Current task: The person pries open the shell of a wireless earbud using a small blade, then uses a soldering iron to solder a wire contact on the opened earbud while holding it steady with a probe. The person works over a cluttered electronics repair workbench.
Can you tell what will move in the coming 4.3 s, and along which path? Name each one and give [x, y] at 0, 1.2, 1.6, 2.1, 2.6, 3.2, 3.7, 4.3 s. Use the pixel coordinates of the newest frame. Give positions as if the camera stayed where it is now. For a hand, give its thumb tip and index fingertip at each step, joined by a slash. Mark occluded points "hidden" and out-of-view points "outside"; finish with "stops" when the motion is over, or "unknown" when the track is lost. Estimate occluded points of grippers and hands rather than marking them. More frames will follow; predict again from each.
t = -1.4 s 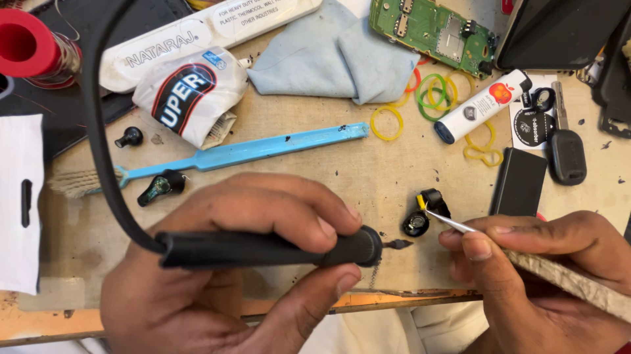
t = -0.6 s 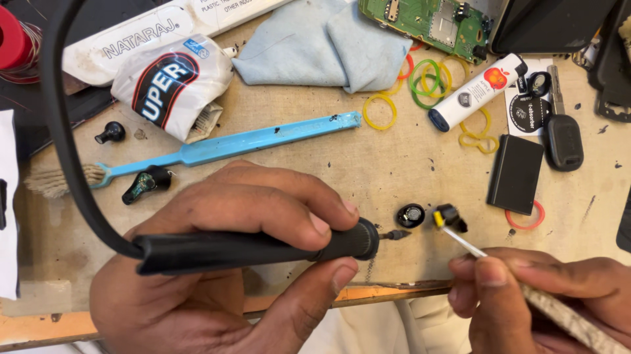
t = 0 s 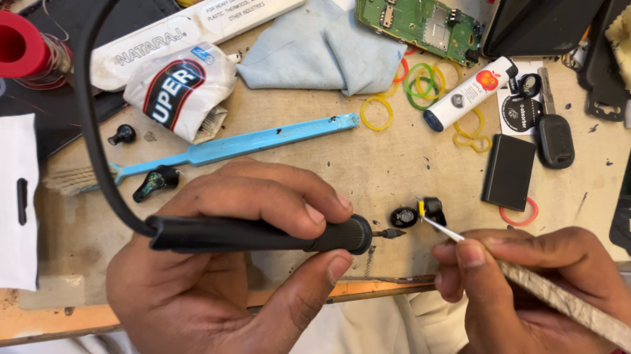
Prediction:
black soldering iron: [281, 235] [279, 238] [279, 239] [294, 232] [289, 222] [285, 236] stops
tape-wrapped metal tweezers: [537, 287] [528, 263] [535, 273] [535, 242] [534, 273] [557, 274] [548, 259] [550, 260]
black earbud body with yellow tape: [432, 209] [421, 196] [426, 211] [419, 191] [427, 201] [431, 216] stops
round black earbud speaker shell: [403, 217] [390, 209] [394, 215] [393, 202] stops
left hand: [348, 255]/[306, 226] [346, 260]/[306, 224] [349, 261]/[311, 217] [349, 262]/[318, 210] [350, 244]/[316, 201] [352, 260]/[317, 213] [346, 258]/[308, 210] [347, 257]/[309, 215]
right hand: [471, 232]/[499, 250] [460, 227]/[486, 241] [458, 227]/[485, 241] [460, 203]/[495, 220] [473, 224]/[500, 243] [486, 243]/[504, 251] [483, 232]/[500, 238] [484, 232]/[502, 241]

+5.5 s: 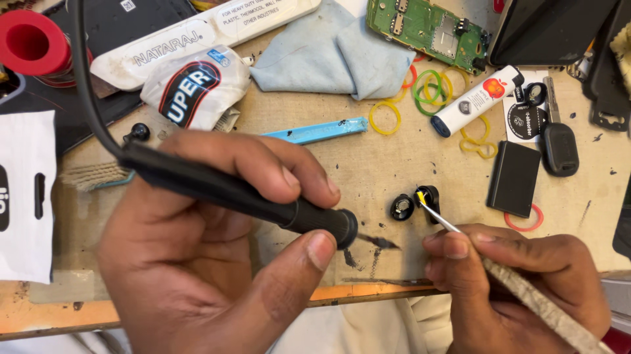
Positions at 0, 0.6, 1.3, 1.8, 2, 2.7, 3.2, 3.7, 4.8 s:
black soldering iron: [271, 208] [371, 218] [345, 196] [350, 204] [349, 203] [299, 186] [289, 180] [288, 167] [274, 169]
tape-wrapped metal tweezers: [518, 286] [530, 246] [509, 258] [502, 259] [503, 258] [484, 280] [491, 273] [500, 239] [474, 293]
black earbud body with yellow tape: [428, 201] [445, 198] [419, 208] [412, 211] [414, 208] [406, 203] [404, 202] [402, 200] [404, 213]
round black earbud speaker shell: [401, 207] [398, 195] [378, 198] [377, 208] [377, 209] [374, 210] [374, 210] [374, 210] [376, 222]
left hand: [331, 232]/[281, 183] [401, 209]/[393, 183] [365, 209]/[368, 184] [370, 220]/[369, 195] [361, 224]/[359, 204] [299, 219]/[293, 157] [293, 211]/[279, 156] [291, 197]/[273, 141] [286, 197]/[264, 145]
right hand: [460, 236]/[497, 256] [477, 213]/[495, 228] [424, 221]/[444, 229] [412, 221]/[429, 225] [413, 219]/[430, 224] [415, 233]/[435, 236] [415, 231]/[431, 230] [415, 208]/[422, 208] [415, 247]/[437, 254]

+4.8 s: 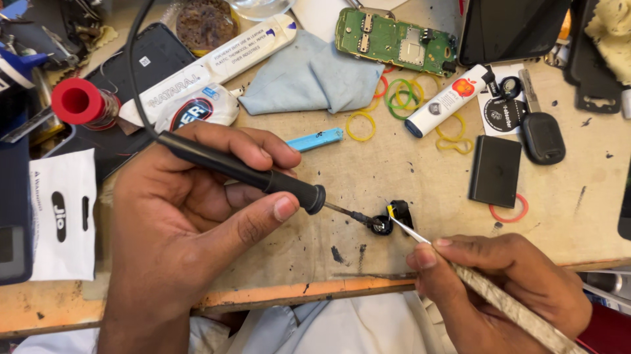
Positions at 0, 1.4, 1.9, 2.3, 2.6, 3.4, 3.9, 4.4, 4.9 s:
black soldering iron: [271, 181] [253, 247] [260, 218] [258, 212] [258, 210] [269, 212] [269, 210] [267, 208] [274, 212]
tape-wrapped metal tweezers: [488, 291] [479, 300] [509, 293] [484, 303] [480, 304] [513, 299] [511, 276] [508, 276] [496, 286]
left hand: [284, 205]/[261, 161] [321, 266]/[284, 225] [314, 237]/[279, 202] [311, 233]/[278, 194] [316, 231]/[282, 191] [324, 235]/[292, 196] [323, 231]/[290, 192] [321, 231]/[288, 191] [328, 233]/[297, 194]
right hand: [425, 247]/[447, 253] [428, 265]/[453, 265] [451, 261]/[468, 270] [416, 270]/[435, 261] [408, 268]/[426, 259] [467, 266]/[473, 252] [472, 249]/[472, 238] [457, 244]/[462, 236] [446, 243]/[455, 235]

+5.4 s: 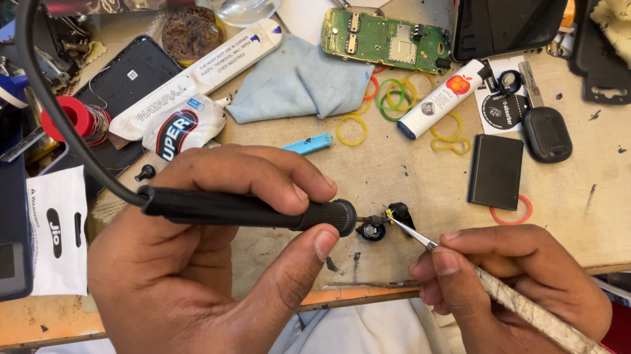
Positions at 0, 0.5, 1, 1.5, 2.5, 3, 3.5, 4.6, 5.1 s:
black soldering iron: [266, 212] [264, 212] [247, 223] [241, 225] [247, 226] [243, 221] [255, 225] [251, 218] [254, 215]
tape-wrapped metal tweezers: [498, 290] [499, 292] [495, 297] [495, 294] [492, 295] [491, 293] [487, 303] [500, 292] [494, 287]
left hand: [325, 234]/[289, 196] [323, 232]/[287, 193] [316, 241]/[276, 206] [311, 243]/[268, 206] [312, 244]/[274, 205] [310, 239]/[269, 197] [316, 237]/[281, 205] [318, 231]/[281, 195] [317, 230]/[279, 195]
right hand: [446, 248]/[459, 241] [448, 254]/[461, 244] [442, 256]/[461, 244] [440, 252]/[453, 241] [434, 251]/[450, 241] [436, 254]/[451, 242] [434, 255]/[454, 245] [443, 246]/[458, 244] [433, 241]/[446, 241]

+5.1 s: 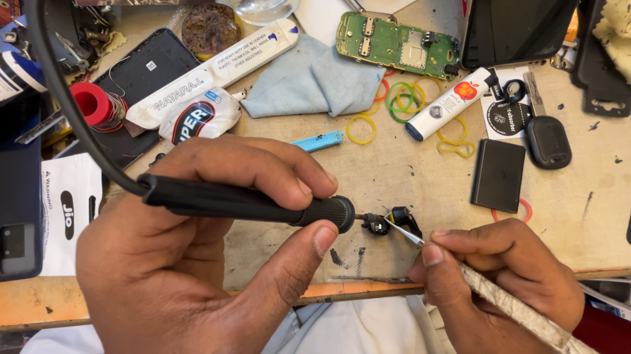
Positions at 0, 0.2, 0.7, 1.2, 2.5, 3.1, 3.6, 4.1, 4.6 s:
black soldering iron: [266, 206] [268, 206] [262, 204] [265, 207] [258, 200] [251, 200] [241, 205] [240, 205] [245, 203]
tape-wrapped metal tweezers: [491, 291] [488, 293] [494, 302] [493, 295] [493, 302] [487, 280] [471, 278] [477, 303] [481, 289]
black earbud body with yellow tape: [403, 218] [403, 218] [403, 238] [406, 228] [402, 230] [399, 209] [383, 204] [390, 236] [400, 222]
round black earbud speaker shell: [378, 225] [377, 222] [372, 229] [370, 227] [369, 216] [365, 213] [362, 217] [360, 215] [375, 205]
left hand: [325, 224]/[292, 187] [327, 225]/[295, 189] [318, 225]/[288, 186] [320, 227]/[290, 189] [317, 221]/[285, 180] [312, 223]/[276, 180] [300, 228]/[264, 187] [302, 228]/[267, 185] [302, 227]/[269, 182]
right hand: [433, 244]/[446, 245] [428, 244]/[441, 244] [439, 268]/[450, 263] [436, 253]/[452, 251] [435, 259]/[452, 259] [429, 234]/[441, 232] [410, 229]/[421, 224] [424, 260]/[435, 257] [429, 246]/[442, 244]

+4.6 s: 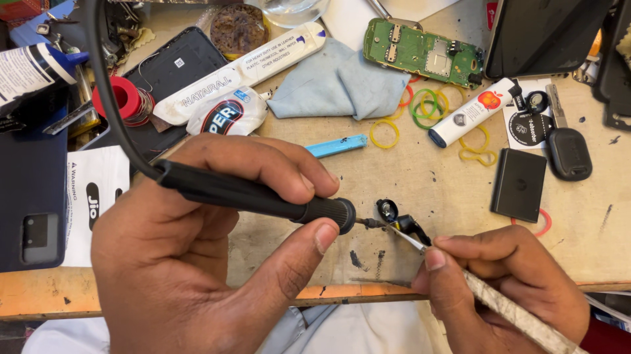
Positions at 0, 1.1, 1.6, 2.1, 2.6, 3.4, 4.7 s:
black soldering iron: [271, 202] [288, 186] [292, 187] [284, 217] [277, 230] [401, 130] [415, 139]
tape-wrapped metal tweezers: [491, 297] [510, 289] [491, 296] [486, 307] [479, 315] [454, 327] [456, 315]
black earbud body with yellow tape: [411, 227] [415, 223] [418, 228] [420, 239] [416, 245] hidden [410, 251]
left hand: [325, 228]/[297, 182] [340, 217]/[314, 170] [349, 206]/[318, 165] [342, 232]/[317, 193] [351, 229]/[327, 200] [411, 191]/[410, 146] [421, 187]/[426, 121]
right hand: [440, 253]/[453, 251] [463, 235]/[475, 233] [453, 252]/[474, 250] [453, 269]/[481, 267] [451, 278]/[476, 274] [427, 279]/[417, 288] [428, 279]/[443, 276]

